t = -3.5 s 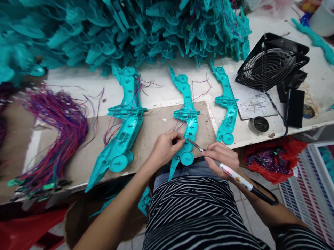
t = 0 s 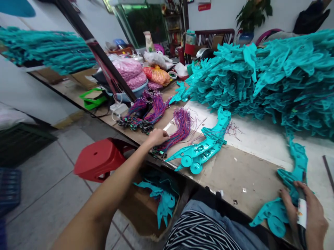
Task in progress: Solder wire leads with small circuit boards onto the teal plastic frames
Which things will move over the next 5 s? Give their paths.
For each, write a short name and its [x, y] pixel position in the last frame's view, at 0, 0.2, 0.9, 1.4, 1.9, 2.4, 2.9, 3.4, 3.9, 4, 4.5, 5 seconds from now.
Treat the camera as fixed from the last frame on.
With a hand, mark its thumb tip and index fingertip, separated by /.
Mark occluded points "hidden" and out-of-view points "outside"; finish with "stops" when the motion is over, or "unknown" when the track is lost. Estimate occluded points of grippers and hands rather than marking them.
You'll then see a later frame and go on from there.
white soldering iron: [302, 208] [301, 208] [301, 208] [301, 209] [302, 209] [302, 209] [301, 210] [300, 209] [301, 210] [300, 209] [299, 208] [291, 207]
red and blue wire lead with circuit board: hidden hidden hidden hidden hidden hidden [161, 130] [181, 142] [166, 104] [168, 98] [171, 72] [162, 46]
left hand: [170, 136]/[169, 135] [166, 130]/[165, 134] [166, 129]/[161, 132] [153, 139]/[154, 139] [160, 131]/[157, 132] [165, 141]/[169, 137] [156, 135]/[157, 134] [182, 146]/[179, 148] [166, 105]/[168, 105] [165, 98]/[167, 96] [171, 56]/[176, 58] [165, 27]/[168, 36]
right hand: [282, 188]/[294, 179] [282, 188]/[294, 179] [282, 187]/[292, 180] [281, 187]/[292, 180] [282, 187]/[293, 179] [282, 187]/[294, 179] [282, 188]/[294, 179] [283, 188]/[293, 179] [283, 188]/[295, 180] [283, 188]/[294, 180] [283, 188]/[293, 179] [278, 188]/[287, 178]

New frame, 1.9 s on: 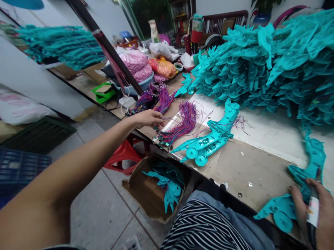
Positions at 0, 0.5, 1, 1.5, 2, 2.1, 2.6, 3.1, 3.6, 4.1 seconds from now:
white soldering iron: [314, 208] [313, 208] [313, 208] [311, 207] [313, 209] [312, 208] [311, 206] [302, 205] outside outside
red and blue wire lead with circuit board: hidden hidden [167, 123] [186, 135] [172, 96] [173, 89] [177, 61] [167, 31] [304, 75] [327, 179]
left hand: [166, 124]/[163, 124] [170, 132]/[175, 129] [162, 127]/[163, 126] [187, 138]/[184, 140] [171, 97]/[173, 96] [170, 89]/[173, 87] [176, 43]/[181, 45] [170, 8]/[172, 19] [307, 70]/[294, 82] [333, 162]/[301, 156]
right hand: [292, 185]/[306, 177] [293, 184]/[308, 177] [293, 185]/[308, 177] [294, 185]/[307, 176] [294, 185]/[308, 177] [293, 185]/[307, 177] [294, 185]/[306, 177] [288, 185]/[299, 176] outside outside

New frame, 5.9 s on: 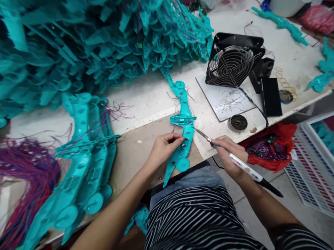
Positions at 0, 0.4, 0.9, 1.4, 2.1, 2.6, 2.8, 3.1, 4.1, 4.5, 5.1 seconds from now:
white soldering iron: [236, 160] [231, 170] [228, 171] [231, 169] [235, 162] [201, 142] [199, 151] [195, 156] [220, 180] stops
red and blue wire lead with circuit board: [182, 134] [182, 135] [183, 135] [183, 135] [183, 135] [183, 135] [182, 137] [178, 138] [178, 141] stops
left hand: [185, 138]/[185, 139] [186, 139]/[184, 141] [186, 139]/[184, 141] [187, 139]/[184, 141] [186, 139]/[184, 141] [185, 140]/[185, 140] [185, 143]/[185, 137] [181, 143]/[179, 143] [179, 144]/[177, 146] stops
right hand: [218, 148]/[210, 141] [211, 155]/[203, 152] [208, 156]/[200, 154] [211, 154]/[203, 152] [225, 159]/[213, 140] [190, 133]/[184, 129] [188, 139]/[181, 137] [184, 145]/[175, 142] [200, 164]/[193, 165] [200, 167]/[192, 165] [202, 165]/[195, 165]

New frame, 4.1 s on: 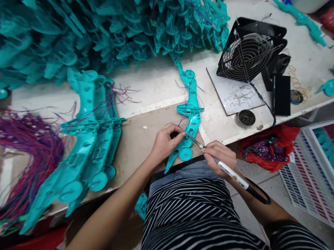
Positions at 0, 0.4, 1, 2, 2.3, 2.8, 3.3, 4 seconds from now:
white soldering iron: [226, 169] [225, 169] [228, 168] [243, 165] [257, 164] [248, 164] [194, 167] [171, 162]
teal plastic frame: [85, 126] [85, 126] [85, 126] [85, 126] [85, 126] [85, 126] [85, 126] [124, 126]
teal plastic frame: [192, 110] [192, 110] [192, 110] [192, 110] [192, 111] [131, 133] [83, 125] [121, 123]
stacked teal plastic frames: [105, 125] [105, 125] [105, 125] [105, 125] [105, 125] [105, 125] [105, 125] [146, 120]
left hand: [185, 133]/[183, 135] [185, 133]/[183, 135] [184, 133]/[182, 135] [184, 134]/[182, 136] [193, 140]/[185, 117] [128, 186]/[122, 152] [53, 159]/[48, 136] [134, 157]/[145, 136]
right hand: [206, 154]/[200, 153] [206, 156]/[199, 153] [209, 154]/[202, 152] [225, 149]/[218, 145] [236, 143]/[232, 139] [227, 143]/[224, 142] [175, 155]/[169, 142] [143, 160]/[161, 137]

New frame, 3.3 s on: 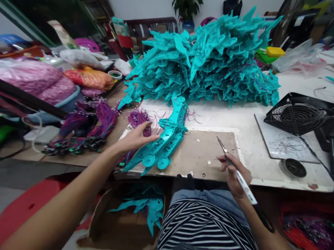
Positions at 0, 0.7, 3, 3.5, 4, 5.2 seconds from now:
white soldering iron: [242, 181] [222, 169] [254, 128] outside [232, 12] outside
teal plastic frame: [170, 127] [193, 135] hidden hidden hidden hidden
teal plastic frame: [175, 126] [196, 132] hidden hidden hidden hidden
stacked teal plastic frames: [166, 125] [195, 136] hidden hidden hidden hidden
left hand: [162, 138]/[158, 126] [206, 153]/[205, 145] unknown
right hand: [227, 165]/[224, 155] [204, 159]/[218, 149] [245, 109]/[243, 104] [225, 2]/outside [222, 24]/[226, 6] [273, 3]/outside

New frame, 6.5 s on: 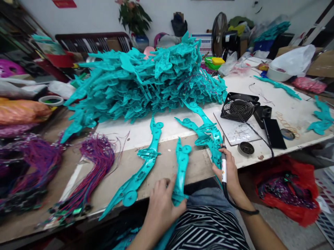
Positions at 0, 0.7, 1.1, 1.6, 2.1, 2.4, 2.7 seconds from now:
white soldering iron: [224, 167] [238, 180] [222, 169] [200, 169] [204, 161] [211, 154] [216, 150]
teal plastic frame: [150, 154] [150, 154] [150, 154] [150, 154] [147, 155] [147, 151] [142, 148]
teal plastic frame: [179, 197] [172, 155] [172, 154] [174, 143] [172, 140] stops
teal plastic frame: [205, 139] [196, 140] [194, 141] [191, 140] [200, 137] [196, 135] [196, 135]
teal plastic frame: [211, 129] [219, 137] [208, 130] stops
left hand: [182, 192]/[179, 171] [209, 178]/[207, 166] [197, 183]/[192, 162] [179, 183]/[183, 166] [146, 180]/[145, 168] [159, 169]/[151, 157] [179, 175]/[172, 159]
right hand: [212, 162]/[215, 149] [228, 167]/[229, 158] [215, 157]/[215, 151] [193, 161]/[193, 154] [198, 155]/[201, 146] [200, 145]/[205, 137] [206, 146]/[213, 137]

